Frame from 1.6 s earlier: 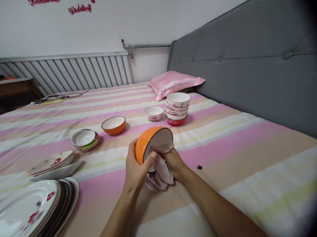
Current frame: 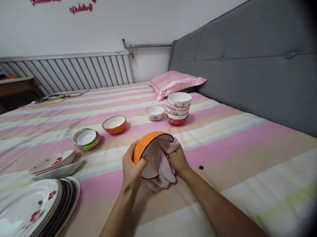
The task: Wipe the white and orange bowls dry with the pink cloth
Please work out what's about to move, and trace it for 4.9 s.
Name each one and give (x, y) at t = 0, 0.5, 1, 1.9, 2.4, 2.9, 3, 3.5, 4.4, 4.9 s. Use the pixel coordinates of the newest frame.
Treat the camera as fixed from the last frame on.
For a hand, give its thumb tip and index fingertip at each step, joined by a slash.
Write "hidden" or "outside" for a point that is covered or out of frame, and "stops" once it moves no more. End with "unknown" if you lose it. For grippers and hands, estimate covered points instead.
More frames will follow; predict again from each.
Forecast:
orange bowl with white inside: (154, 153) (150, 151) (150, 148) (145, 163) (148, 158) (149, 153) (149, 153) (151, 150) (154, 153) (155, 153)
left hand: (147, 156)/(147, 141) (142, 153)/(140, 139) (145, 151)/(139, 141) (151, 166)/(145, 144) (144, 156)/(141, 139) (145, 155)/(136, 136) (144, 155)/(135, 137) (148, 151)/(136, 135) (150, 155)/(152, 151) (151, 156)/(152, 154)
right hand: (162, 145)/(159, 146) (153, 151)/(150, 149) (150, 158)/(148, 148) (161, 157)/(152, 145) (159, 152)/(154, 153) (152, 153)/(148, 149) (151, 157)/(147, 151) (154, 157)/(150, 149) (168, 142)/(175, 132) (169, 140)/(170, 135)

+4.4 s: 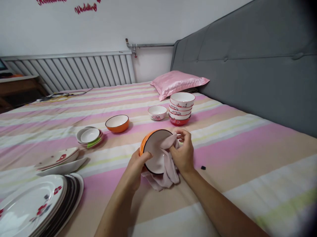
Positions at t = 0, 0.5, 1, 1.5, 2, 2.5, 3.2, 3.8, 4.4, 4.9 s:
orange bowl with white inside: (157, 151) (158, 152) (158, 152) (157, 150) (155, 145) (157, 142) (152, 155) (153, 154) (159, 144) (157, 147)
left hand: (153, 154)/(155, 150) (154, 154)/(155, 152) (155, 155)/(156, 152) (154, 153)/(154, 150) (151, 149)/(151, 145) (161, 151)/(152, 144) (151, 149)/(148, 141) (152, 155)/(151, 144) (162, 150)/(151, 137) (158, 149)/(146, 134)
right hand: (171, 141)/(178, 131) (172, 139)/(173, 134) (173, 140)/(172, 134) (172, 141)/(174, 135) (165, 141)/(167, 137) (157, 147)/(154, 144) (162, 152)/(159, 150) (163, 149)/(160, 147) (162, 145)/(160, 142) (160, 147)/(159, 143)

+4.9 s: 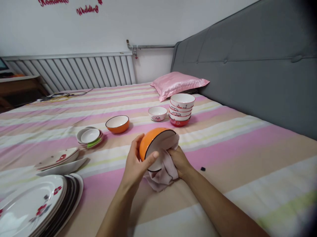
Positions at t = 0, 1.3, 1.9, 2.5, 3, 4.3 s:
orange bowl with white inside: (157, 148) (153, 159) (153, 160) (154, 156) (151, 152) (154, 150)
pink cloth: (166, 167) (167, 169) (165, 172) (165, 168) (162, 165) (159, 173)
left hand: (158, 150)/(146, 135) (152, 152)/(152, 145) (153, 155)/(152, 146) (152, 151)/(152, 144) (144, 148)/(144, 141) (153, 144)/(148, 141)
right hand: (160, 148)/(159, 144) (171, 145)/(164, 135) (165, 143)/(159, 138) (168, 141)/(164, 139) (165, 144)/(163, 146) (153, 162)/(144, 156)

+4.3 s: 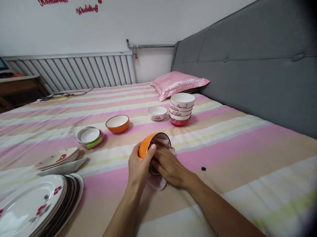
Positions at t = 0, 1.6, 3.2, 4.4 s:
orange bowl with white inside: (154, 150) (152, 148) (149, 148) (161, 150)
left hand: (153, 144)/(148, 141) (146, 142)/(144, 142) (147, 143)/(138, 138) (174, 162)/(151, 135)
right hand: (153, 162)/(145, 155) (152, 169)/(154, 176) (161, 174)/(141, 161) unknown

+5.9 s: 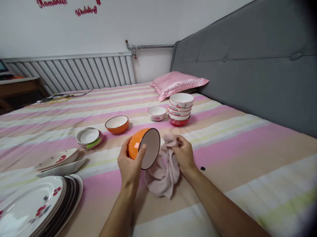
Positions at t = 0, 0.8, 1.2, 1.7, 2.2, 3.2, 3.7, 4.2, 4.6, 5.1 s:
orange bowl with white inside: (145, 148) (154, 152) (159, 155) (162, 154) (164, 158) (170, 149) (160, 154) (152, 152) (142, 151) (159, 157)
pink cloth: (164, 170) (156, 164) (168, 165) (173, 165) (175, 163) (174, 173) (179, 153) (174, 157) (185, 144) (180, 142)
left hand: (144, 145)/(133, 137) (159, 159)/(155, 140) (162, 164)/(156, 141) (158, 167)/(156, 142) (164, 169)/(162, 143) (162, 155)/(150, 136) (141, 147)/(147, 144) (135, 144)/(138, 142) (127, 142)/(128, 142) (148, 144)/(151, 150)
right hand: (168, 144)/(169, 140) (156, 160)/(147, 152) (167, 142)/(159, 140) (168, 138)/(166, 140) (167, 141)/(166, 139) (178, 133)/(176, 136) (172, 136)/(172, 138) (175, 132)/(176, 134) (191, 130)/(198, 127) (171, 141)/(170, 135)

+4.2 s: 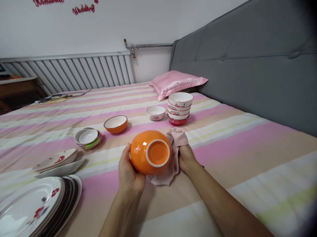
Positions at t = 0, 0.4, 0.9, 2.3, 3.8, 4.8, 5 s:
orange bowl with white inside: (151, 152) (141, 151) (158, 157) (156, 160) hidden (158, 155) (159, 154)
pink cloth: (172, 157) (184, 144) (179, 142) (161, 158) (165, 152) (170, 144) (173, 144)
left hand: (133, 144)/(137, 142) (125, 142)/(126, 142) (146, 144)/(149, 150) (147, 144)/(153, 149) unknown
right hand: (174, 132)/(175, 134) (190, 130)/(196, 127) (170, 141)/(168, 135) (162, 155)/(150, 143) (164, 150)/(154, 139) (168, 138)/(161, 134) (168, 136)/(163, 135)

